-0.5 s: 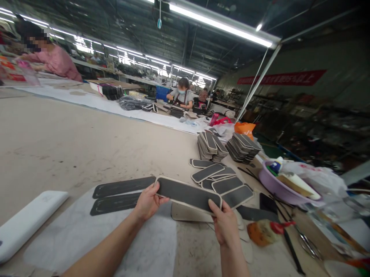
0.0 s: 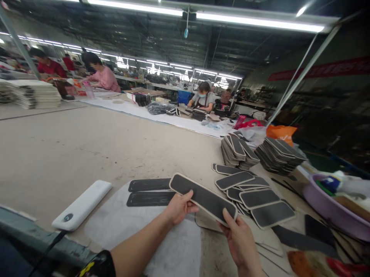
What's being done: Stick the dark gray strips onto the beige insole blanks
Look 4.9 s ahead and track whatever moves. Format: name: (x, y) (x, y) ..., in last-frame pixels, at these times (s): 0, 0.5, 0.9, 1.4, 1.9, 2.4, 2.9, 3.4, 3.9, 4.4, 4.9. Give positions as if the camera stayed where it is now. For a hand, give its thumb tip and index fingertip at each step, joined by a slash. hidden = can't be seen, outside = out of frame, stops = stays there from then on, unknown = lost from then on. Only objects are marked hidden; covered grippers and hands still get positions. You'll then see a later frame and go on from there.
dark gray strip on beige blank (assembled insole): (203, 199) (198, 197) (198, 198) (201, 202) (209, 210) (203, 207) (212, 209) (210, 205) (208, 202) (214, 206) (215, 207)
left hand: (194, 192)/(197, 194) (191, 189)/(194, 190) (192, 190)/(194, 190) (189, 189)/(190, 189) (182, 183)/(180, 182) (182, 183)/(179, 186) (184, 184)/(189, 186) (190, 189)/(191, 188) (190, 190)/(193, 189) (200, 199)/(201, 196) (199, 198)/(200, 197)
right hand: (226, 211)/(223, 206) (225, 214)/(223, 207) (221, 215)/(221, 205) (220, 219)/(220, 208) (231, 228)/(229, 216) (233, 224)/(231, 213) (246, 222)/(246, 213) (249, 218)/(246, 212) (253, 217)/(250, 225) (267, 219)/(261, 218) (269, 220)/(259, 218)

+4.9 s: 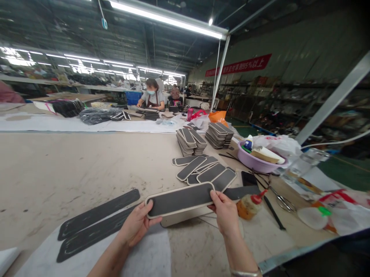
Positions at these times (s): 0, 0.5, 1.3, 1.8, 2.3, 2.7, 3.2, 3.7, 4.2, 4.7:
dark gray strip on beige blank (assembled insole): (180, 200) (181, 216) (178, 214) (212, 165) (214, 174) stops
dark gray strip: (95, 233) (95, 233) (95, 233) (95, 233) (95, 233) (95, 233) (95, 233) (104, 230) (125, 268) outside
beige insole blank: (186, 216) (186, 216) (186, 216) (186, 216) (192, 205) (192, 240) (178, 243) (170, 261) (184, 276) (184, 276)
left hand: (155, 203)/(158, 199) (164, 216)/(163, 216) (160, 214)/(162, 214) (203, 169)/(196, 167) (185, 228)/(183, 206) outside/(174, 242) outside (44, 276)/(54, 272) outside outside
right hand: (212, 192)/(209, 193) (195, 210)/(198, 194) (226, 207)/(227, 194) (247, 203)/(244, 192) (227, 207)/(227, 196) (203, 224)/(202, 210) (187, 241)/(184, 228) (186, 252)/(180, 240) (189, 233)/(185, 218) (203, 229)/(198, 226)

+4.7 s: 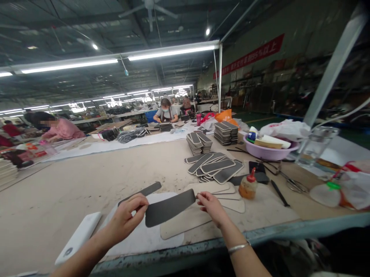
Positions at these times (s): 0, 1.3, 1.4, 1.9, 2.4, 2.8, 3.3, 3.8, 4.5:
dark gray strip: (170, 209) (189, 219) stops
left hand: (146, 206)/(146, 211) (161, 220)/(163, 226) (162, 220)/(163, 225) (165, 224)/(164, 227) (164, 228)/(163, 227) (159, 245)/(166, 238) (160, 243)/(167, 238) (159, 242)/(167, 238) (157, 237)/(164, 228)
right hand: (199, 195)/(198, 196) (215, 211)/(218, 212) stops

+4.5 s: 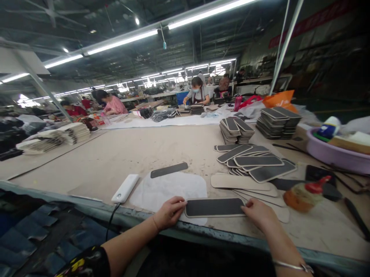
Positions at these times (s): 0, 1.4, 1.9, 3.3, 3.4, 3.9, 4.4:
dark gray strip: (214, 207) (211, 207) (212, 207) (212, 199) (213, 201) (217, 204) (217, 198)
beige insole blank: (214, 209) (214, 209) (215, 209) (214, 201) (215, 202) (219, 205) (219, 200)
left hand: (182, 210)/(189, 205) (182, 210)/(190, 206) (184, 210)/(191, 207) (194, 211)/(194, 212) (195, 207)/(196, 215) (206, 218)/(205, 220) (221, 196)/(222, 201)
right hand: (244, 207)/(247, 210) (210, 217)/(217, 199) (236, 208)/(242, 201) (243, 182)/(240, 179) (245, 183)/(241, 180) (248, 181)/(242, 181) (239, 187)/(235, 186)

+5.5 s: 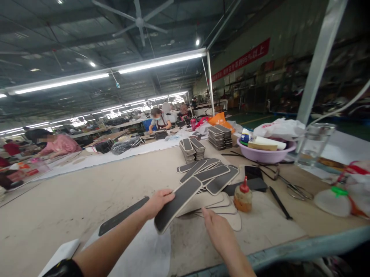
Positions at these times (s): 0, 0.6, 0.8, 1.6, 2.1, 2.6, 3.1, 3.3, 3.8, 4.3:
dark gray strip: (178, 202) (202, 175) stops
beige insole blank: (178, 203) (202, 175) stops
dark gray strip: (123, 216) (123, 216) (123, 216) (123, 216) (127, 214) (134, 204) (158, 250) (164, 234) (178, 236) (178, 237)
beige insole blank: (203, 201) (205, 200) (203, 200) (179, 237) (177, 239) (179, 243) stops
left hand: (177, 196)/(178, 200) (200, 212)/(200, 197) (197, 216)/(198, 198) (126, 231)/(128, 232) (97, 237)/(99, 239) (99, 230)/(100, 233) (115, 257)/(115, 261) (127, 239)/(125, 245) (149, 233)/(144, 238) (150, 233)/(148, 239)
right hand: (204, 210)/(202, 216) (191, 240)/(191, 242) (190, 240)/(191, 242) (189, 247)/(187, 245) (189, 247)/(183, 241) (181, 233)/(179, 224) (193, 218)/(190, 213) (197, 219)/(195, 219) (208, 225)/(210, 226) (206, 225)/(209, 228)

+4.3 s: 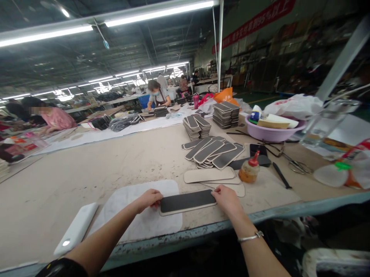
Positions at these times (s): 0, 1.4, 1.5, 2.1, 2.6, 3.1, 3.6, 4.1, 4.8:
dark gray strip: (188, 201) (191, 201) (190, 202) (192, 201) (189, 205) (187, 212) (197, 215) (200, 217) (205, 221)
beige insole blank: (188, 205) (188, 205) (188, 205) (192, 203) (190, 208) (188, 215) (198, 218) (201, 219) (206, 224)
left hand: (164, 198)/(162, 202) (163, 204)/(162, 200) (163, 206)/(162, 200) (166, 205)/(165, 198) (173, 217)/(176, 209) (170, 236)/(169, 228) (184, 242)/(187, 236) (188, 241)/(188, 243) (196, 241)/(197, 241)
right hand: (215, 192)/(216, 194) (215, 193)/(216, 194) (215, 193)/(216, 194) (219, 190)/(219, 191) (215, 182)/(211, 186) (207, 184)/(203, 187) (216, 182)/(212, 180) (216, 182)/(214, 184) (215, 184)/(214, 184)

